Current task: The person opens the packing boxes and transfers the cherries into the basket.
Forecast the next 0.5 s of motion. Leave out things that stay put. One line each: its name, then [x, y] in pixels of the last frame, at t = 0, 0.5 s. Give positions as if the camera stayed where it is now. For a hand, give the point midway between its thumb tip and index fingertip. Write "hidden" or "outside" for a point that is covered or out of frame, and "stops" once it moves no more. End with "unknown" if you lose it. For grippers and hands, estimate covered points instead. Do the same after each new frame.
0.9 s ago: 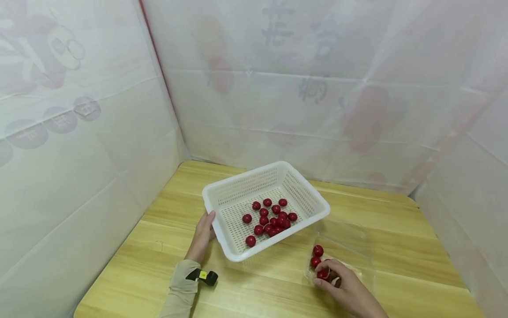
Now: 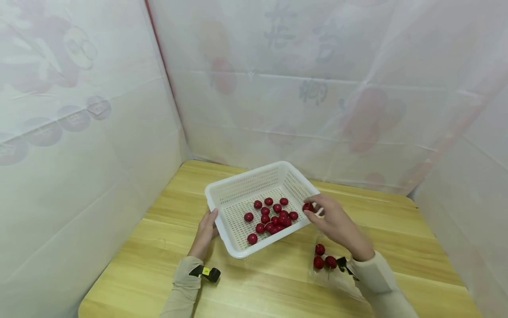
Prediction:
right hand: [307, 211] [286, 214]

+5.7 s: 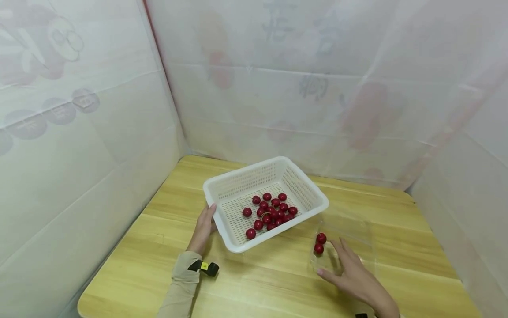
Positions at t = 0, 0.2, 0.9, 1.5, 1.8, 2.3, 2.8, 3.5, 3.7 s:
red cherry: [318, 249] [318, 249] [317, 254] [319, 258] [322, 260] [326, 261] [336, 256] [317, 208] [296, 200]

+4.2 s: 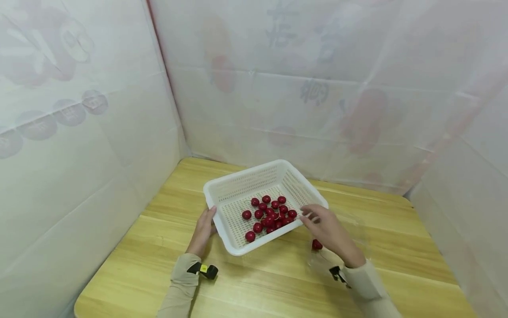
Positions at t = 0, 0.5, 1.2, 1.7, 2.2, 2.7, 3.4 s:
red cherry: [317, 245] [317, 245] [316, 244] [314, 256] [318, 258] [330, 254] [308, 207]

